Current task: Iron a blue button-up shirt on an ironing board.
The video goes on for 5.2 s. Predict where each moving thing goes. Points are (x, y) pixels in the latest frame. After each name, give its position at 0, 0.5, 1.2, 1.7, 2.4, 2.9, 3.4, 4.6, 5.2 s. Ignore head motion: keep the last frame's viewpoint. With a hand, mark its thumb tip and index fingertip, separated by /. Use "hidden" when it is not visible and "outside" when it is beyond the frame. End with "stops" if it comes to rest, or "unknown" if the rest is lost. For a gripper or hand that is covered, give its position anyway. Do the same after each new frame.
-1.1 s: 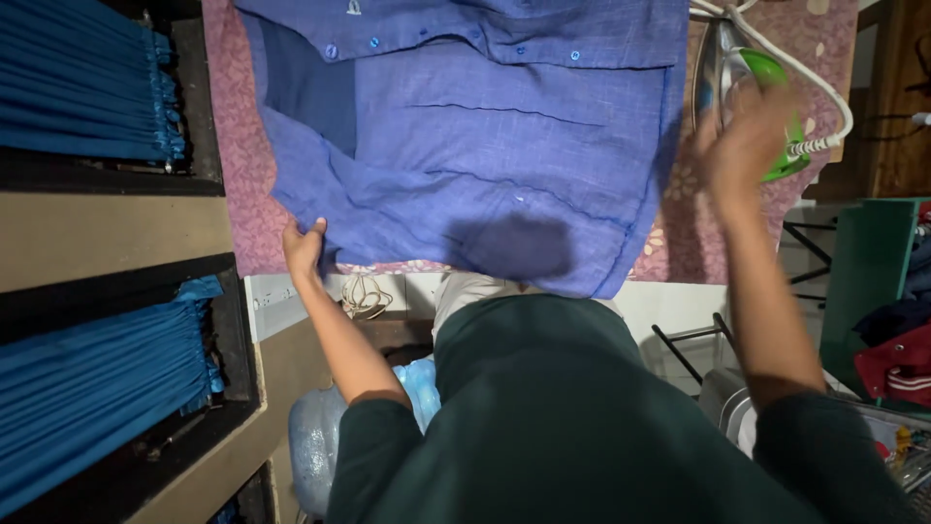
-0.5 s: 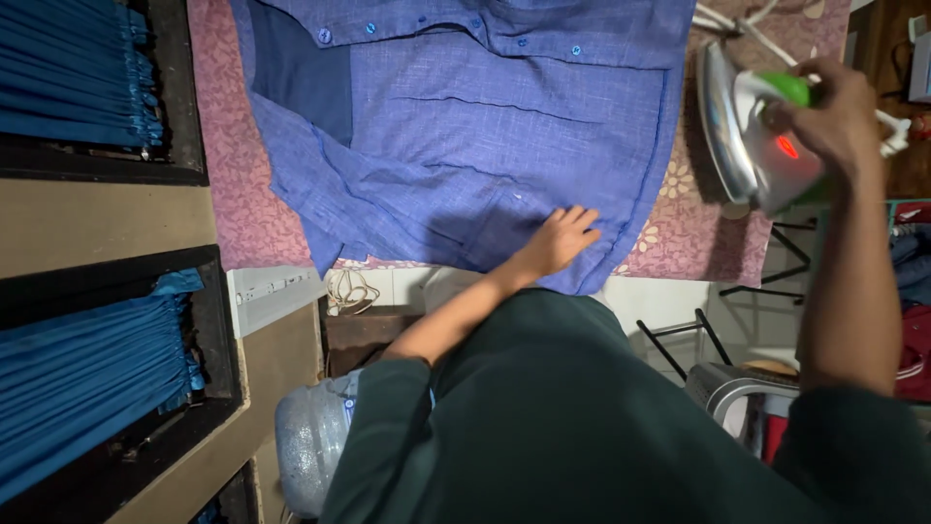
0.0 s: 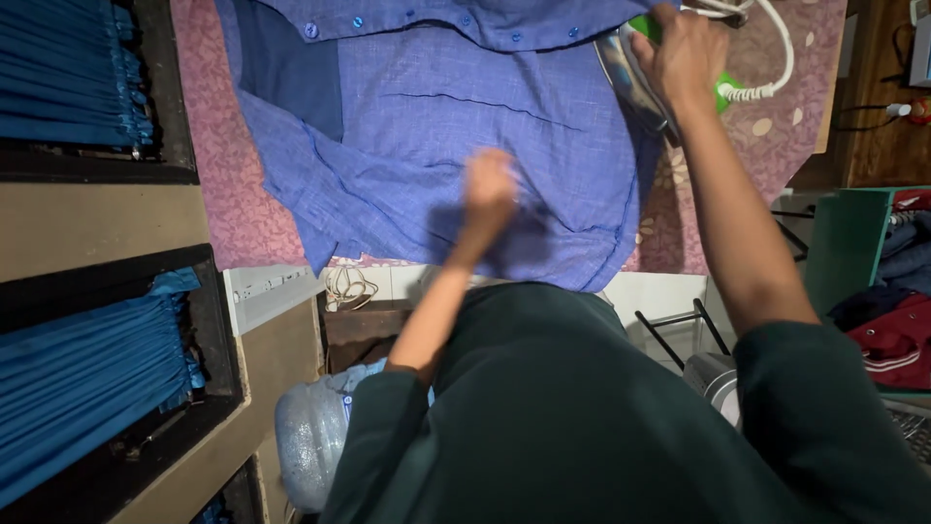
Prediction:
blue button-up shirt: (458, 138) (486, 124) (473, 109) (471, 118) (464, 123) (475, 120) (494, 99) (473, 131) (463, 95)
green and white iron: (662, 73) (649, 175) (622, 131) (624, 145) (588, 114) (636, 114) (549, 123) (379, 115) (316, 91)
left hand: (510, 176)/(511, 169) (390, 154)/(355, 118) (380, 199)/(330, 206) (354, 222)/(360, 209) (357, 214)/(328, 246) (339, 173)/(305, 168) (290, 116)/(266, 113) (239, 42)/(234, 50) (230, 31)/(228, 34)
right hand: (640, 42)/(659, 27) (625, 189)/(620, 161) (606, 131)/(607, 103) (606, 141)/(611, 114) (569, 105)/(580, 79) (626, 96)/(634, 77) (538, 126)/(540, 99) (357, 133)/(355, 110) (282, 117)/(286, 95)

